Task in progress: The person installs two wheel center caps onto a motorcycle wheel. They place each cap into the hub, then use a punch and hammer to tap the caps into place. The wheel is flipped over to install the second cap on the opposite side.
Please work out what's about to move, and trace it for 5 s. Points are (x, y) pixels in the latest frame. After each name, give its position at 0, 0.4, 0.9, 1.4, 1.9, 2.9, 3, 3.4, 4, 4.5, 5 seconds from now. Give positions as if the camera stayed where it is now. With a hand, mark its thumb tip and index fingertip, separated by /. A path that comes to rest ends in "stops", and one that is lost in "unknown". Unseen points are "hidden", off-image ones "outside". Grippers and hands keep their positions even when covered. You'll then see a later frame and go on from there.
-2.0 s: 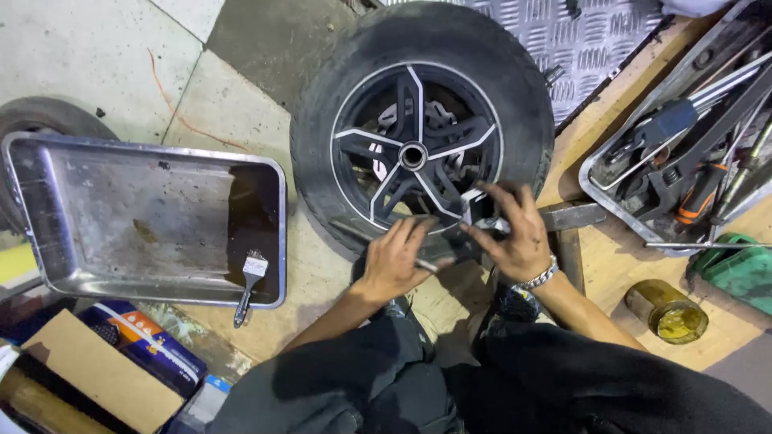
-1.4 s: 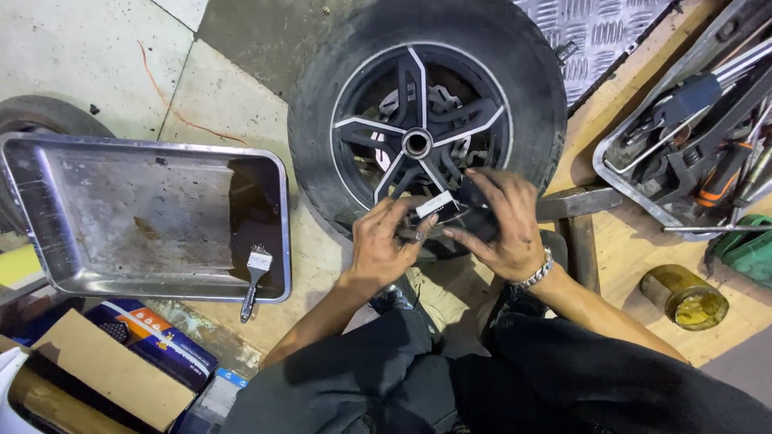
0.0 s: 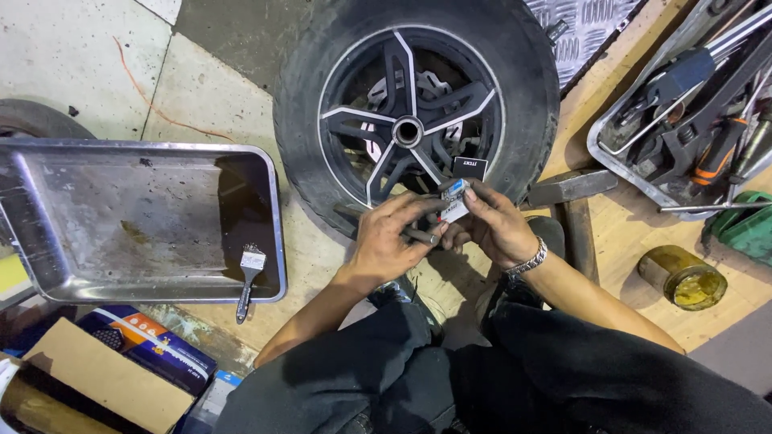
white and blue plastic wrapper: (454, 200) (456, 208) (459, 204) (442, 215) (434, 212) (439, 224) (441, 220) (440, 200) (447, 190) (434, 176) (442, 197)
round metal bearing cap: hidden hidden hidden hidden hidden hidden hidden hidden hidden (433, 178) (442, 198)
steel punch rod: (410, 233) (414, 229) (413, 231) (411, 227) (415, 228) (400, 232) (400, 233) (409, 234) (403, 220) (391, 200) (387, 211)
left hand: (443, 228)/(445, 208) (447, 228)/(443, 210) (443, 225)/(443, 203) (438, 232)/(435, 206) (435, 233)/(428, 216) (436, 235)/(433, 215) (429, 227)/(433, 215) (436, 216)/(443, 205) (433, 209)/(428, 203) (425, 188)/(418, 177) (430, 196)/(427, 188)
right hand: (469, 195)/(450, 188) (467, 187)/(456, 196) (466, 198)/(460, 189) (447, 228)/(447, 189) (448, 231)/(441, 197) (440, 236)/(441, 194) (441, 235)/(443, 191) (451, 217)/(454, 180) (465, 207)/(476, 173) (442, 196)/(443, 166) (445, 196)/(443, 167)

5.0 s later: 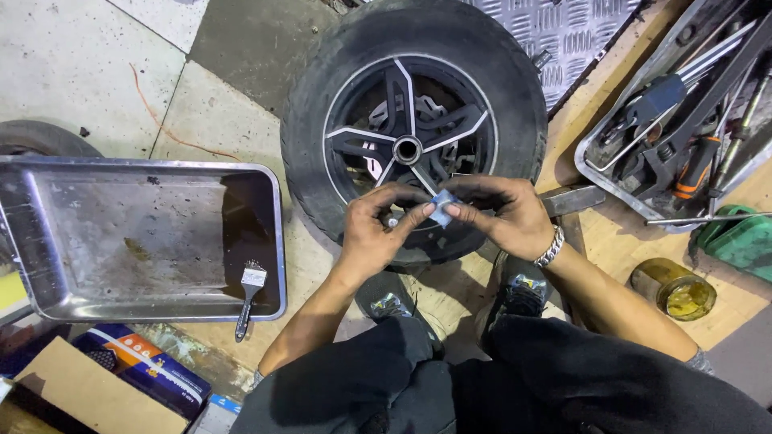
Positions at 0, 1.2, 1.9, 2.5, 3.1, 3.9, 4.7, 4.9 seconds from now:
small black box: (465, 186) (465, 186) (465, 186) (460, 193) (549, 79) (585, 70) stops
white and blue plastic wrapper: (443, 207) (475, 199) (564, 59) (596, 30) (596, 30) (596, 30) hidden hidden
round metal bearing cap: (443, 209) (472, 172) (390, 167) (410, 149) stops
steel punch rod: (391, 221) (412, 221) (338, 191) (363, 188) (360, 186) (327, 227) (317, 230) (317, 231)
hammer with wooden handle: (569, 201) (569, 201) (569, 201) (569, 201) (569, 201) (582, 214) (425, 145) (439, 152)
left hand: (432, 206)/(428, 198) (465, 240)/(476, 226) (382, 177)/(378, 166) (402, 160)/(397, 146) (413, 161)/(398, 141) (361, 194)/(351, 198) (343, 193)/(339, 190) (345, 195)/(341, 194)
right hand: (445, 207)/(442, 180) (469, 138)/(468, 139) (561, 71)/(634, 16) (449, 205)/(448, 174) (523, 116)/(626, 52) (587, 238)/(596, 231) (450, 181)/(472, 154) (463, 194)/(472, 164)

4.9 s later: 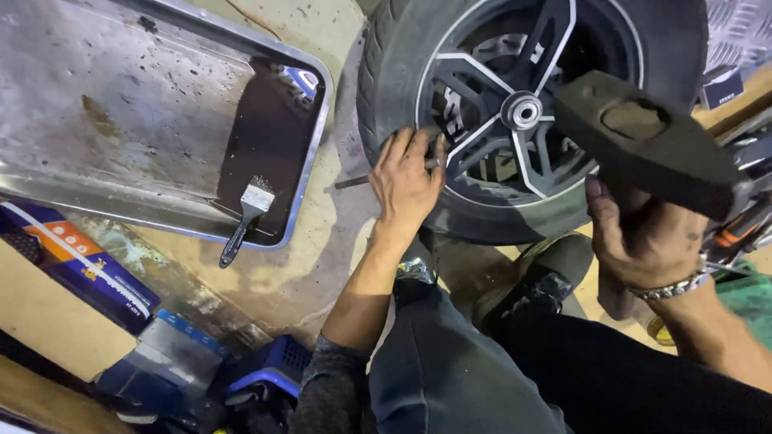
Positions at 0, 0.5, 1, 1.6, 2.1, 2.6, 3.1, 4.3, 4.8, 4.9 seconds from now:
steel punch rod: (386, 174) (386, 172) (386, 173) (385, 172) (384, 172) (422, 209) (561, 132) (514, 125) (536, 114) (537, 113)
hammer with wooden handle: (642, 139) (644, 138) (630, 143) (568, 126) (563, 125) (581, 189) (589, 195) (617, 207) outside outside
left hand: (440, 140)/(429, 136) (439, 137)/(429, 132) (439, 138)/(433, 135) (439, 140)/(430, 135) (437, 138)/(429, 136) (479, 170)/(501, 154) (608, 118)/(618, 93) (498, 130)/(530, 97) (517, 124)/(552, 99) (507, 128)/(537, 109)
right hand: (602, 190)/(651, 164) (606, 189)/(640, 167) (598, 194)/(621, 176) (564, 175)/(588, 140) (557, 178)/(564, 171) (564, 220)/(592, 222) (557, 223)/(587, 205) (580, 234)/(601, 213) (768, 313)/(770, 308) (675, 242)/(733, 191)

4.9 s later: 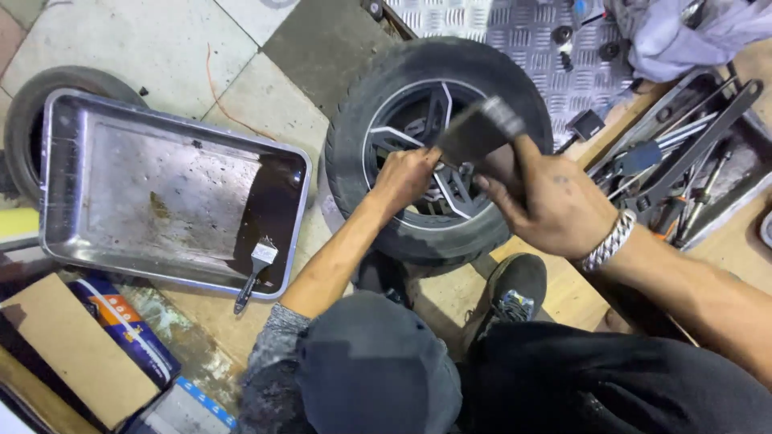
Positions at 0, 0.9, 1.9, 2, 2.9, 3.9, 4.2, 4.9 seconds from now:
steel punch rod: (436, 153) (443, 151) (444, 155) (420, 146) (440, 143) (442, 142) (442, 146) (443, 155)
hammer with wooden handle: (479, 133) (515, 140) (494, 169) (512, 167) (499, 147) (451, 156) (434, 157) (469, 153)
left hand: (422, 167)/(439, 152) (444, 163)/(446, 134) (443, 165)/(443, 152) (428, 156)/(421, 156) (431, 160)/(434, 141) (438, 155)/(438, 142) (431, 158)/(439, 138) (433, 167)/(437, 149)
right hand: (484, 188)/(505, 153) (522, 202)/(541, 163) (515, 214)/(532, 173) (526, 211)/(554, 207) (526, 213)/(563, 214) (504, 210)/(504, 193) (478, 193)/(494, 161) (523, 215)/(517, 208)

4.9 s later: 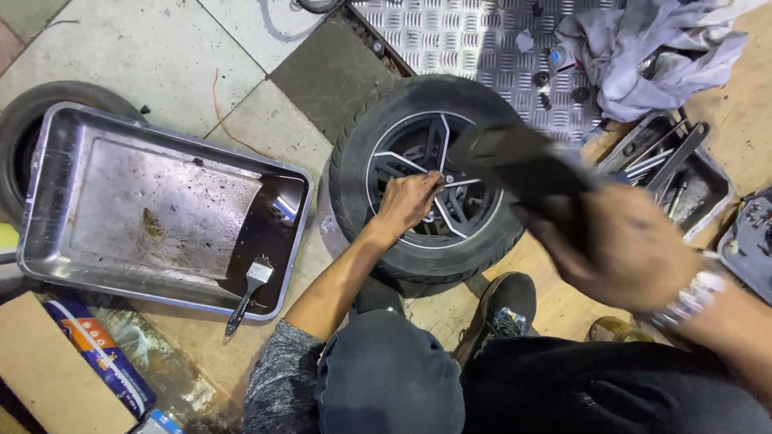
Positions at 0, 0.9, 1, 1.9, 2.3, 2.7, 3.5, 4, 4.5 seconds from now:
steel punch rod: (444, 180) hidden hidden hidden hidden (491, 243) (561, 250) (588, 251) (588, 251)
hammer with wooden handle: (519, 162) (489, 188) (482, 195) (509, 163) (497, 175) (557, 251) (554, 273) (581, 270) (581, 270)
left hand: (436, 189)/(440, 173) (441, 190)/(434, 191) (437, 191)/(439, 185) (442, 185)/(444, 174) (446, 189)/(444, 183) (492, 254)/(486, 246) (565, 302)/(550, 288) (581, 271)/(557, 273) (526, 275)/(501, 268)
right hand: (538, 226)/(529, 221) (514, 233)/(532, 197) (495, 230)/(520, 213) (513, 225)/(524, 186) (515, 232)/(527, 198) (553, 284)/(571, 266) (547, 312)/(564, 294) (616, 194)/(643, 186) (550, 150)/(551, 134)

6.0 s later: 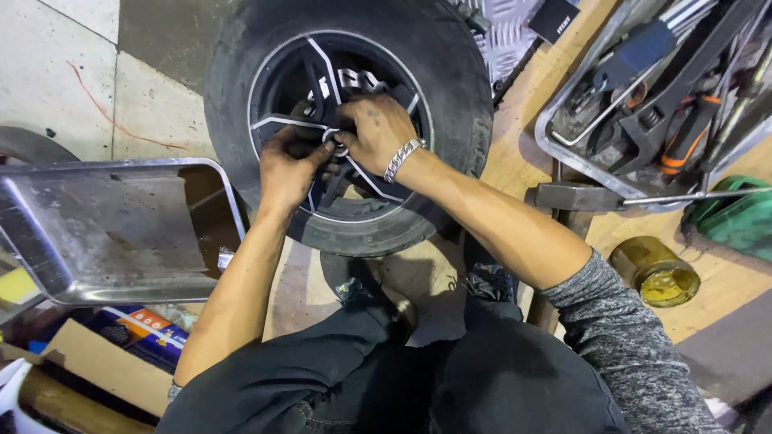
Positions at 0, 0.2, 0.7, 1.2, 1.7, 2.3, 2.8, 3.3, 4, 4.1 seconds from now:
black five-spoke wheel with tire: (339, 139) (335, 135) (333, 132) (333, 127) (336, 131) (335, 128) (315, 146) stops
left hand: (334, 146)/(324, 136) (334, 136)/(324, 127) (335, 136)/(320, 127) (338, 143)/(325, 126) (345, 135)/(342, 131) (335, 135)/(331, 121) (222, 157)/(203, 152) (240, 165)/(202, 160) (240, 180)/(214, 171) (240, 181)/(216, 171)
right hand: (341, 135)/(339, 124) (336, 132)/(338, 119) (346, 140)/(347, 117) (339, 137)/(341, 118) (344, 140)/(348, 121) (344, 133)/(346, 114) (451, 50)/(492, 51) (552, 125)/(577, 117) (485, 184)/(496, 172) (507, 182)/(513, 170)

